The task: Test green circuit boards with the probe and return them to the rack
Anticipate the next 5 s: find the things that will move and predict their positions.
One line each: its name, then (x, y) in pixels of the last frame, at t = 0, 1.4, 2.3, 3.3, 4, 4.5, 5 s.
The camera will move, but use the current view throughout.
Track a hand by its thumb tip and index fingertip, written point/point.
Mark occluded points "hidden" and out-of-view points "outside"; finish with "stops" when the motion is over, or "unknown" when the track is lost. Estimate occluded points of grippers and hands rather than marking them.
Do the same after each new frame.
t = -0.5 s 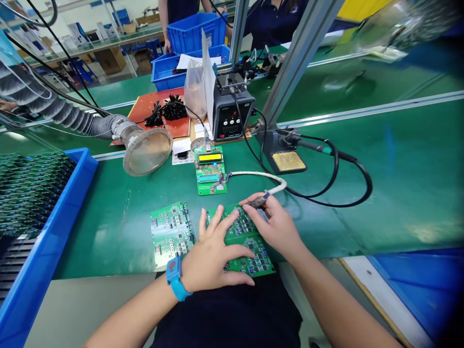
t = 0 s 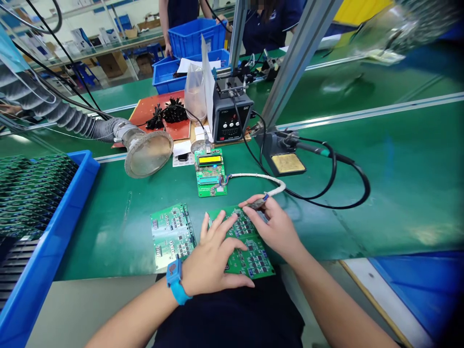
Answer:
test probe with white cable: (257, 204) (280, 239) (277, 240) (277, 240) (278, 241) (287, 240) (260, 206)
green circuit board: (238, 244) (238, 244) (238, 244) (238, 244) (237, 243) (238, 244) (174, 235)
left hand: (253, 290)/(243, 251) (256, 290)/(245, 245) (262, 296)/(244, 244) (255, 288)/(237, 222) (256, 302)/(236, 221) (251, 300)/(234, 218) (193, 267)/(184, 207)
right hand: (245, 207)/(246, 203) (266, 241)/(263, 235) (262, 241)/(261, 238) (263, 240)/(261, 238) (262, 241)/(262, 238) (268, 238)/(268, 236) (248, 206)/(248, 202)

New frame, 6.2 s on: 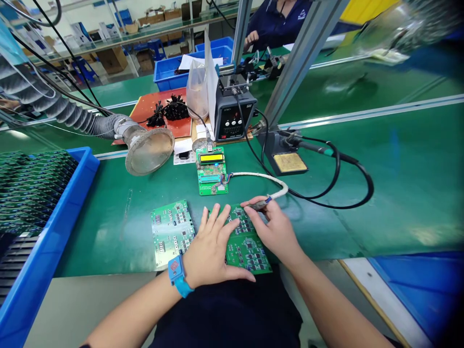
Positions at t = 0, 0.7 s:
left hand: (257, 288)/(239, 222) (256, 292)/(246, 265)

